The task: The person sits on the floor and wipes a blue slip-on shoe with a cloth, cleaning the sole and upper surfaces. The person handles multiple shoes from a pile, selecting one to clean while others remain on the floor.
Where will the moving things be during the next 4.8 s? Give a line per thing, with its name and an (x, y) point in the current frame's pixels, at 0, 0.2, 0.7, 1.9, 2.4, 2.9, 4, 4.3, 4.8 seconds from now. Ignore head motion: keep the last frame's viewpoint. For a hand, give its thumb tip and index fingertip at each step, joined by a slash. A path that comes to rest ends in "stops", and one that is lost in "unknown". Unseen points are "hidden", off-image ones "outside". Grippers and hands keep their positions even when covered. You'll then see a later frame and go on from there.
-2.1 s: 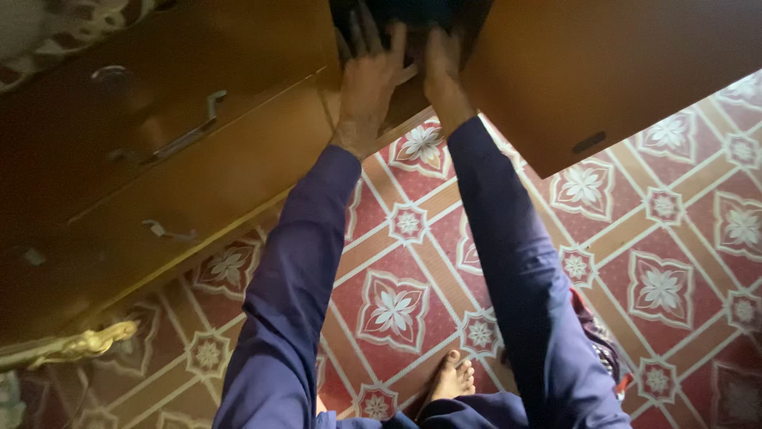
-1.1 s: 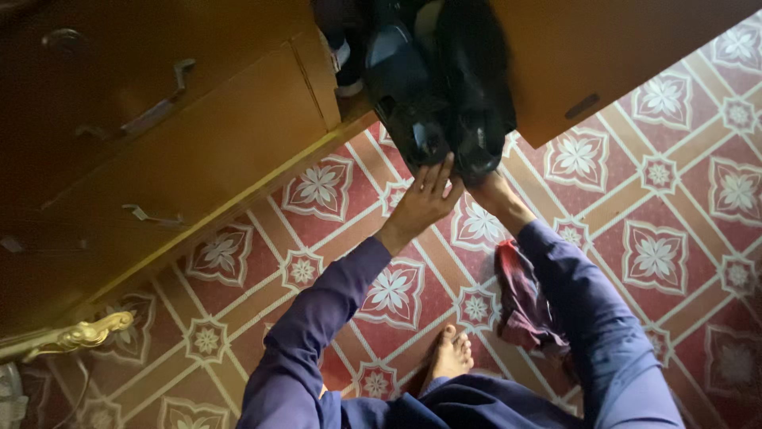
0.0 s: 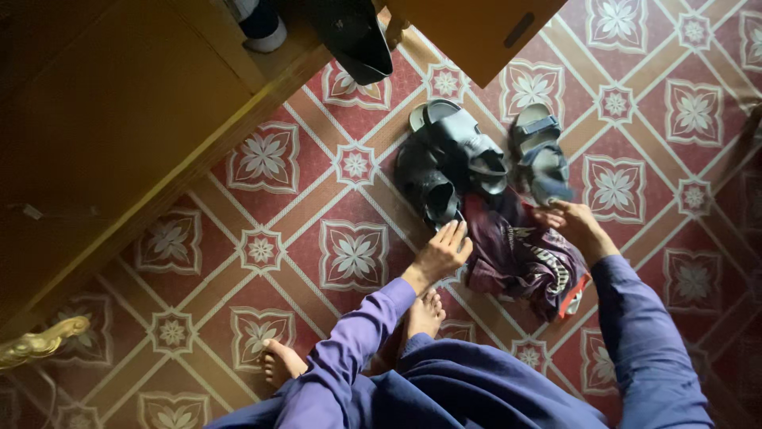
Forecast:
brown loafer with metal buckle: hidden hidden hidden hidden outside outside (297, 31) (299, 40) (330, 114)
beige loafer: hidden hidden hidden hidden hidden outside (363, 44) (362, 58) (369, 126)
navy loafer with brown insole: hidden hidden hidden hidden hidden (312, 42) (323, 100) (320, 111) (326, 184)
black sneaker with cream sole: hidden hidden hidden outside outside (372, 6) (385, 88) (383, 98) (371, 192)
left hand: (461, 247)/(463, 237) (469, 251)/(472, 240) (397, 173)/(409, 154) (297, 17)/outside (317, 10)/(322, 15) (362, 51)/(360, 52) (357, 131)/(353, 116) (354, 150)/(350, 132) (335, 215)/(335, 205)
right hand: (558, 203)/(548, 203) (559, 183)/(560, 191) (455, 119)/(464, 113) outside outside (379, 34)/(381, 15) (390, 116)/(397, 102) (385, 134)/(392, 120) (378, 213)/(382, 202)

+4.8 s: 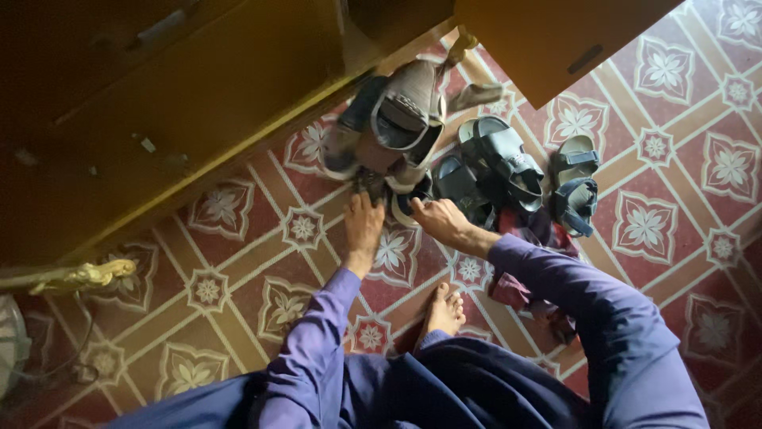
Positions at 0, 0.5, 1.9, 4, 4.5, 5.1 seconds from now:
brown loafer with metal buckle: (402, 113) (391, 140) stops
beige loafer: (423, 133) (385, 169) (350, 192) (429, 167) stops
beige loafer: (419, 157) (394, 189) (374, 199) (458, 178) stops
navy loafer with brown insole: (371, 181) (346, 220) hidden (421, 236) stops
black sneaker with cream sole: (411, 197) (386, 230) (478, 204) stops
left hand: (374, 211)/(376, 202) (349, 260)/(348, 258) (371, 240)/(335, 221) unknown
right hand: (415, 217)/(420, 207) (383, 262)/(386, 250) (377, 213)/(389, 187) outside outside outside

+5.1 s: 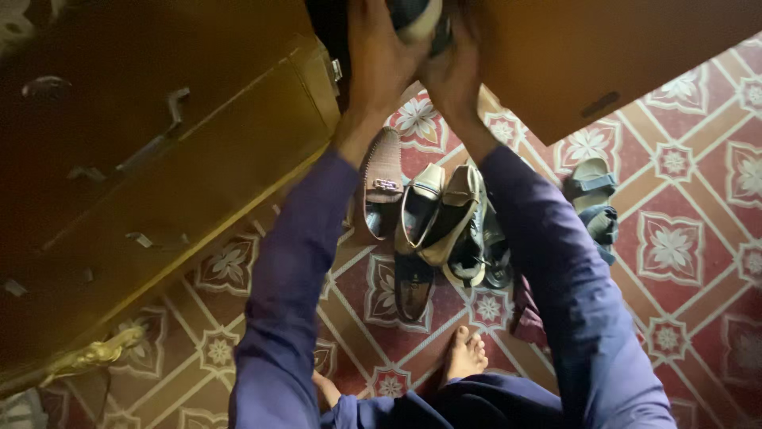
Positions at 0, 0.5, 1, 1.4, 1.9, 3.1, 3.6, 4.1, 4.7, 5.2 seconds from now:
navy lace-up sneaker: (407, 14) (435, 163) (518, 226) (515, 219) (517, 222) (528, 234) stops
navy lace-up sneaker: (441, 30) (486, 158) (562, 214) (558, 224) (574, 219) (587, 217) stops
black cross-strap slide sandal: hidden hidden hidden hidden hidden hidden hidden (416, 33) (453, 136) (591, 234)
black sneaker with cream sole: hidden (429, 28) (429, 28) (429, 28) (429, 28) (429, 28) (435, 36) (441, 44) (500, 172) (598, 291)
left hand: (426, 29)/outside (468, 226)/(436, 180) (532, 301)/(541, 272) (513, 282)/(538, 267) (525, 270)/(538, 255) (420, 39)/(410, 2) (415, 31)/outside (411, 40)/outside (477, 217)/(483, 187) (592, 329)/(627, 317)
right hand: (418, 51)/(445, 12) (496, 217)/(530, 172) (588, 285)/(634, 263) (566, 282)/(592, 269) (568, 264)/(628, 256) (446, 80)/(462, 44) (435, 32)/(433, 28) (446, 31)/(433, 25) (518, 205)/(504, 183) (611, 324)/(603, 289)

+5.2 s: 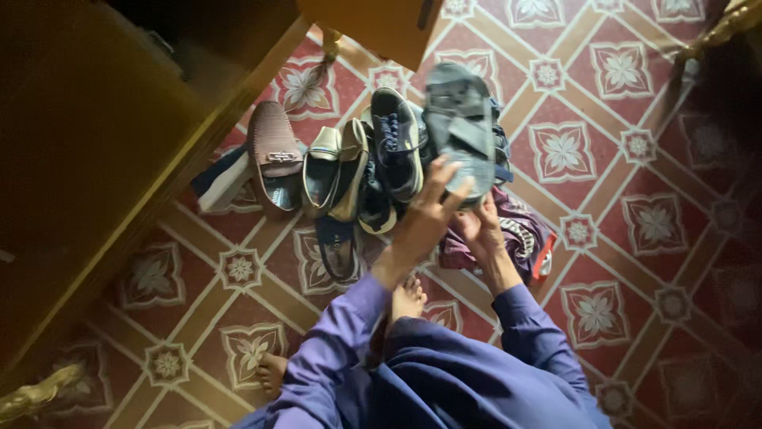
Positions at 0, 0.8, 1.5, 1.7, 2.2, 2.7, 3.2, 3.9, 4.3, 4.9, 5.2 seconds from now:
purple and orange cloth: (506, 238) (506, 238) (506, 238) (506, 238) (506, 238) (506, 238) (506, 238) (473, 299) (449, 306) (442, 284) (425, 286)
black cross-strap slide sandal: (460, 131) (547, 152) stops
black sneaker with cream sole: (470, 179) (582, 198) stops
beige insole: hidden hidden hidden hidden hidden (295, 51) (445, 141) (530, 174) stops
left hand: (452, 205)/(468, 181) (497, 215)/(516, 205) (278, 80)/(265, 48) (243, 73)/(226, 51) (231, 70)/(217, 51) (291, 81)/(286, 80) (419, 158)/(416, 159) (453, 244)/(451, 241) (406, 283)/(419, 287) (378, 294)/(381, 282) (340, 272)/(337, 272)
right hand: (477, 200)/(473, 175) (593, 206)/(612, 197) (432, 156)/(437, 141) (412, 152)/(415, 137) (426, 147)/(426, 136) (449, 144)/(450, 138) (447, 221)/(469, 207) (443, 319)/(440, 307) (501, 287)/(483, 272) (457, 255)/(447, 257) (443, 169)/(445, 165)

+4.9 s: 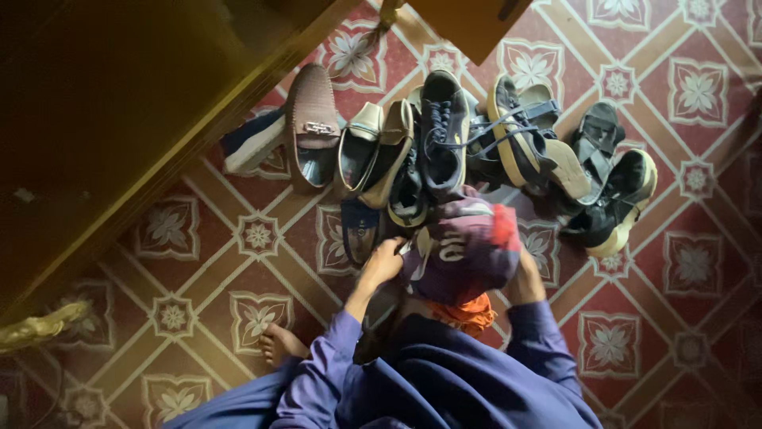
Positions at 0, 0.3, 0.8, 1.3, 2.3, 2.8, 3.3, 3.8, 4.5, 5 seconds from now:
purple and orange cloth: (462, 256) (443, 256) (443, 256) (443, 256) (443, 256) (451, 243) (446, 252) (480, 252) (502, 264) (491, 270)
wooden cabinet door: (473, 21) (473, 21) (460, 14) (305, 25) (274, 20) stops
brown loafer with metal buckle: (313, 127) (313, 127) (313, 127) (313, 127) (313, 127) (313, 127) (313, 127) (349, 108) (361, 125) (361, 125)
beige loafer: (358, 149) (358, 149) (358, 149) (358, 149) (358, 149) (358, 149) (358, 149) (409, 116) (446, 107) (441, 101)
beige loafer: (389, 153) (389, 153) (389, 153) (389, 153) (389, 153) (389, 153) (389, 153) (447, 118) (490, 106) (486, 96)
navy loafer with brown insole: (360, 230) (360, 230) (360, 230) (360, 230) (360, 230) (358, 221) (375, 217) (430, 198) (475, 187) (476, 176)
black sneaker with cream sole: (407, 193) (407, 193) (407, 193) (407, 193) (407, 193) (407, 193) (407, 193) (475, 158) (526, 136) (516, 128)
navy lace-up sneaker: (443, 133) (443, 133) (443, 133) (443, 133) (443, 133) (443, 133) (443, 133) (499, 88) (538, 71) (522, 62)
navy lace-up sneaker: (516, 133) (516, 133) (516, 133) (516, 133) (516, 133) (516, 133) (516, 133) (573, 91) (602, 69) (593, 64)
black cross-strap slide sandal: (594, 149) (594, 149) (594, 149) (594, 149) (594, 149) (594, 149) (594, 149) (624, 131) (643, 138) (623, 145)
black sneaker with cream sole: (614, 203) (614, 203) (614, 203) (614, 203) (614, 203) (614, 203) (614, 203) (640, 189) (637, 197) (622, 198)
beige insole: (567, 168) (567, 168) (567, 168) (567, 168) (567, 168) (567, 168) (567, 168) (597, 153) (612, 141) (593, 135)
left hand: (403, 252)/(407, 241) (372, 222)/(368, 223) (326, 196)/(299, 169) (324, 199)/(294, 169) (322, 201)/(292, 178) (350, 202)/(325, 186) (386, 208)/(364, 180) (431, 191)/(417, 164) (480, 181)/(469, 158) (470, 182)/(465, 153)
right hand: (491, 223)/(479, 224) (495, 131)/(496, 128) (452, 59)/(461, 43) (306, 100)/(292, 51) (311, 159)/(300, 143) (383, 261)/(383, 228) (416, 234)/(416, 206) (461, 227)/(483, 186) (479, 240)/(480, 233) (453, 251)/(459, 249)

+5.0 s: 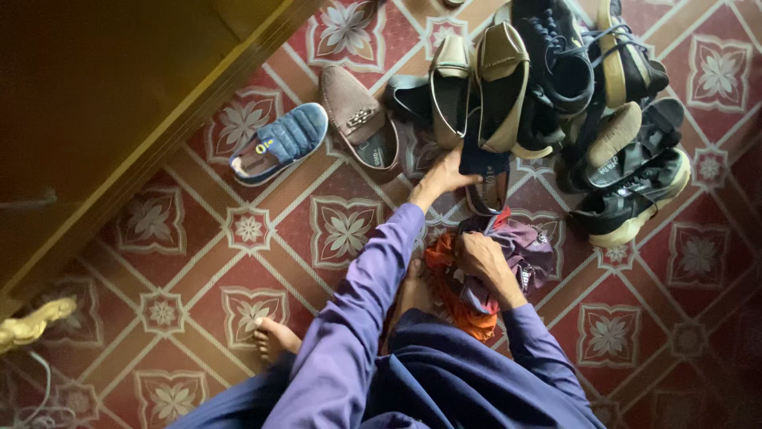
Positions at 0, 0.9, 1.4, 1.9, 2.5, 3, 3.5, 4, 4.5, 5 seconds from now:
small blue slip-on shoe: (280, 144) (290, 139) (323, 181) (313, 187) (310, 189) (318, 193) (311, 209) (310, 259) (312, 260) (327, 239)
purple and orange cloth: (488, 268) (489, 259) (465, 285) (464, 269) (437, 265) (425, 266) (404, 271) (356, 267) (357, 266) (395, 253)
left hand: (478, 178)/(472, 148) (294, 180)/(283, 168) (301, 221)/(310, 212) (301, 216)/(289, 220) (275, 189)/(279, 194) (270, 215)/(291, 208) (221, 244)/(287, 233) (277, 272)/(322, 241) (265, 277)/(329, 253) (231, 280)/(312, 253)
right hand: (459, 251)/(465, 250) (452, 275)/(450, 241) (481, 272)/(473, 259) (514, 306)/(510, 290) (421, 282)/(414, 233) (424, 248)/(413, 228) (437, 249)/(433, 234) (348, 294)/(303, 289) (372, 269)/(354, 266) (417, 240)/(411, 220)

